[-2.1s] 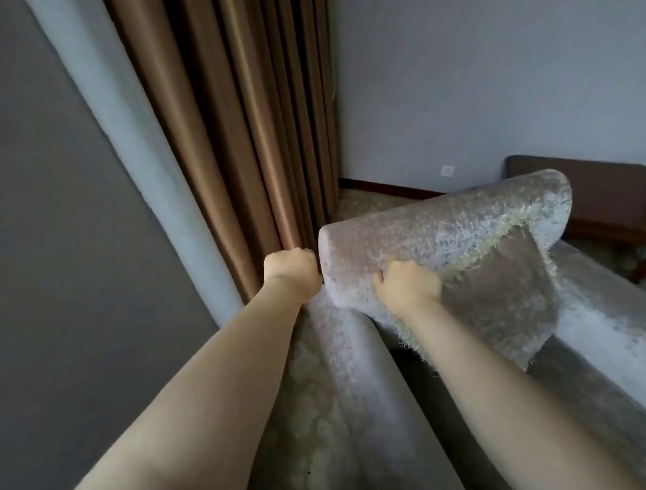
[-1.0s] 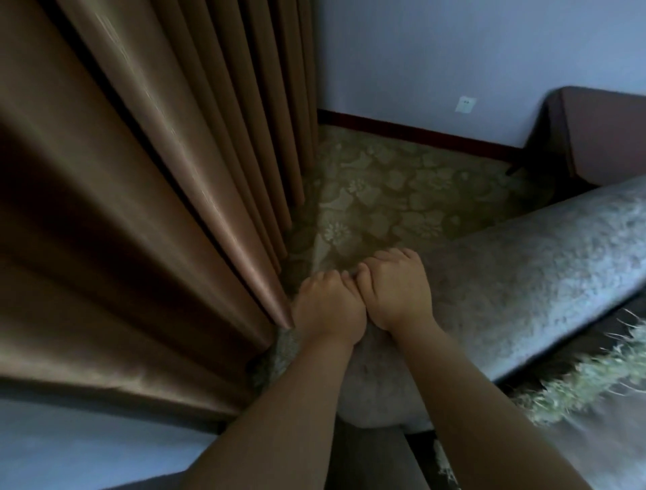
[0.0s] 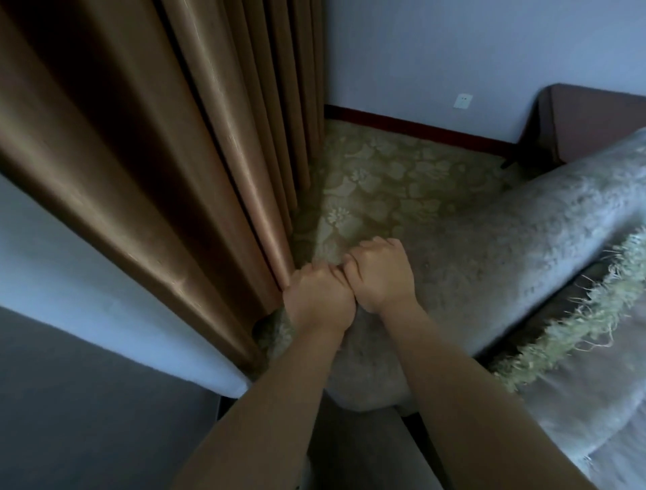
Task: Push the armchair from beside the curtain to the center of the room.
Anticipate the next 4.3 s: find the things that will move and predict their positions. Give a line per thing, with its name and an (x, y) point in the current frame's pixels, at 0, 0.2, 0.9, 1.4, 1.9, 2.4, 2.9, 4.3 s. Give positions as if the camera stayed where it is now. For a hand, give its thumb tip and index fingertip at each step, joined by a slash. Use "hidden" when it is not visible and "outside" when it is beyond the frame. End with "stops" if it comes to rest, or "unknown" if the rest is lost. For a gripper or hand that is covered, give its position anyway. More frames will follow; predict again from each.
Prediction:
grey velvet armchair: (485, 308) (476, 303) (540, 364) (493, 358) (511, 369) (574, 443) (547, 433) outside
left hand: (327, 264)/(328, 280) (326, 261)/(327, 278) (336, 332)/(337, 343) (330, 318)/(329, 329) (333, 321)/(333, 333) (356, 427)/(357, 435) (354, 417)/(346, 420) outside
right hand: (345, 253)/(355, 271) (342, 251)/(355, 269) (350, 318)/(357, 313) (353, 300)/(362, 320) (352, 303)/(360, 311) (373, 392)/(381, 395) (372, 388)/(381, 396) outside

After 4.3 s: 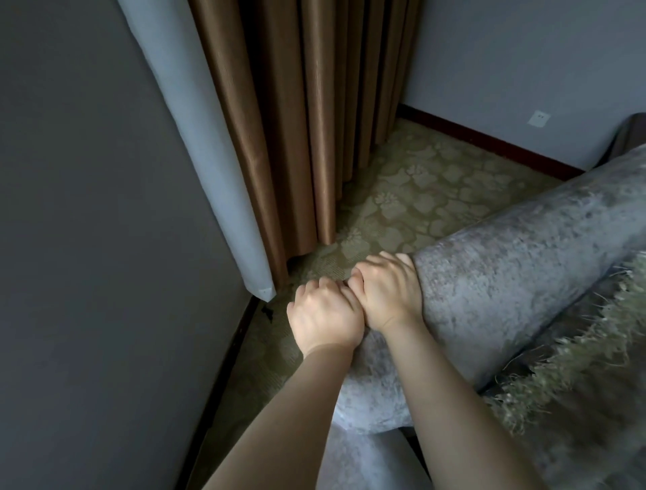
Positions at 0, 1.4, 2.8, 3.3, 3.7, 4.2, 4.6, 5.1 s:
grey velvet armchair: (495, 318) (520, 382) (568, 458) (561, 454) outside outside outside outside
left hand: (340, 285)/(336, 298) (333, 346)/(333, 364) (344, 447)/(341, 449) (328, 424)/(337, 446) outside outside outside outside
right hand: (357, 268)/(361, 282) (353, 319)/(362, 336) (364, 406)/(367, 407) (359, 394)/(361, 397) outside/(384, 476) (382, 488)/(383, 477) (379, 486)/(383, 479) outside

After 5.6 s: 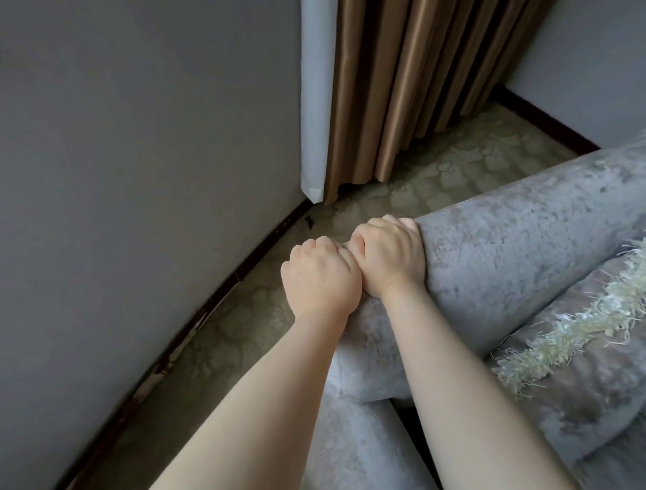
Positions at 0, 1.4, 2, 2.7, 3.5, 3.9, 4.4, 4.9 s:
grey velvet armchair: (495, 293) (535, 346) (520, 330) (566, 406) (531, 399) (533, 404) (593, 465) (569, 476)
left hand: (330, 244)/(330, 268) (333, 299)/(335, 325) (340, 295)/(338, 319) (333, 358)/(339, 392) (330, 353)/(329, 381) (324, 360)/(327, 385) (336, 444)/(347, 471) (334, 430)/(337, 448)
right hand: (359, 229)/(362, 249) (362, 281)/(368, 297) (360, 275)/(363, 295) (354, 335)/(361, 331) (354, 331)/(361, 347) (348, 327)/(355, 338) (365, 408)/(370, 400) (367, 400)/(375, 411)

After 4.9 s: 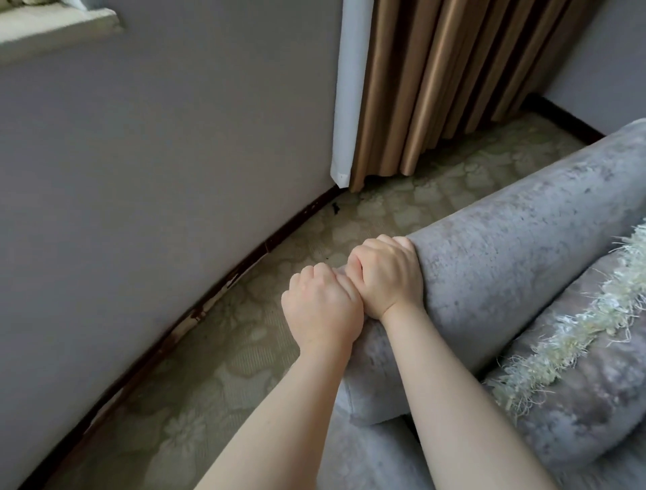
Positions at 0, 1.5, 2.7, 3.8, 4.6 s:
grey velvet armchair: (495, 303) (518, 373) (576, 434) (588, 446) outside
left hand: (333, 273)/(334, 292) (329, 335)/(330, 352) (339, 405)/(346, 435) (356, 424)/(363, 456) outside
right hand: (357, 253)/(364, 275) (355, 314)/(359, 325) (367, 379)/(373, 384) (376, 392)/(378, 388) (378, 455)/(388, 462)

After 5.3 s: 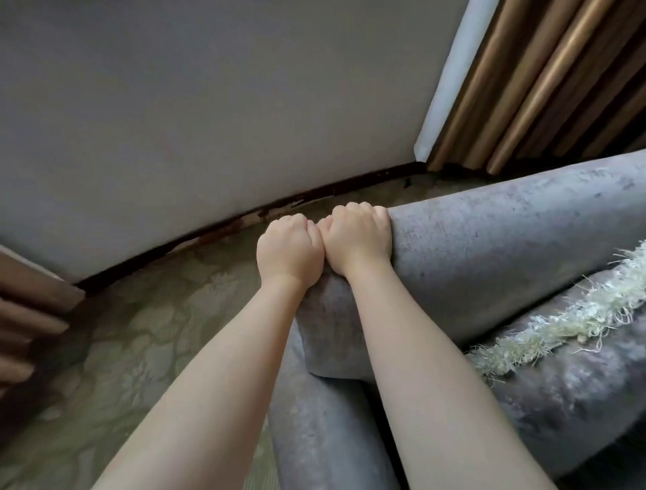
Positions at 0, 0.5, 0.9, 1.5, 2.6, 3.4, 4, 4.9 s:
grey velvet armchair: (469, 293) (451, 305) (452, 281) (474, 317) (438, 331) (466, 417) (443, 391) (489, 465)
left hand: (305, 220)/(305, 242) (294, 240)/(295, 261) (300, 233)/(297, 259) (298, 243)/(298, 264) (280, 273)/(283, 287) (265, 334)/(267, 355) (268, 329)/(270, 344) (251, 404)/(256, 409)
right hand: (331, 211)/(337, 223) (321, 232)/(330, 250) (323, 226)/(327, 248) (322, 234)/(328, 250) (306, 261)/(315, 279) (298, 318)/(309, 332) (292, 310)/(306, 324) (283, 383)/(299, 385)

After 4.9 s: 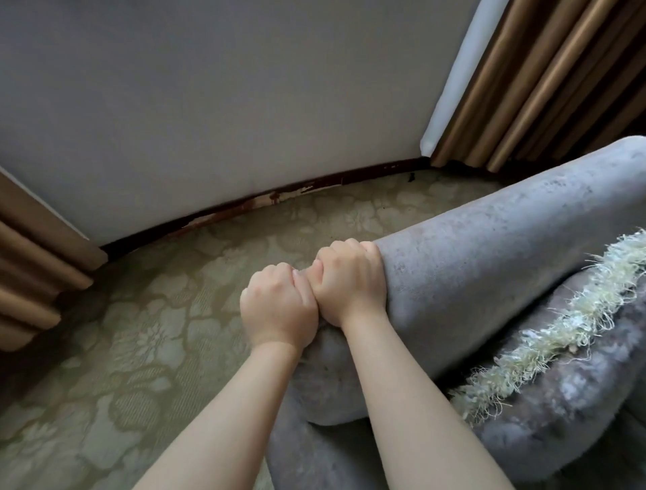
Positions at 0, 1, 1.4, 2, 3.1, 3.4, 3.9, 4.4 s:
grey velvet armchair: (464, 313) (469, 321) (477, 333) (464, 307) outside stops
left hand: (293, 271)/(292, 287) (296, 266)/(292, 279) (294, 286)/(291, 303) (305, 285)/(298, 309) (374, 187)/(373, 183) (372, 166)/(376, 164) (492, 123)/(502, 124) (603, 99)/(616, 101)
right hand: (317, 259)/(325, 274) (317, 255)/(325, 269) (320, 276)/(328, 288) (317, 268)/(323, 284) (419, 227)/(491, 231) (422, 231)/(490, 232) (525, 170)/(592, 176) (628, 134)/outside

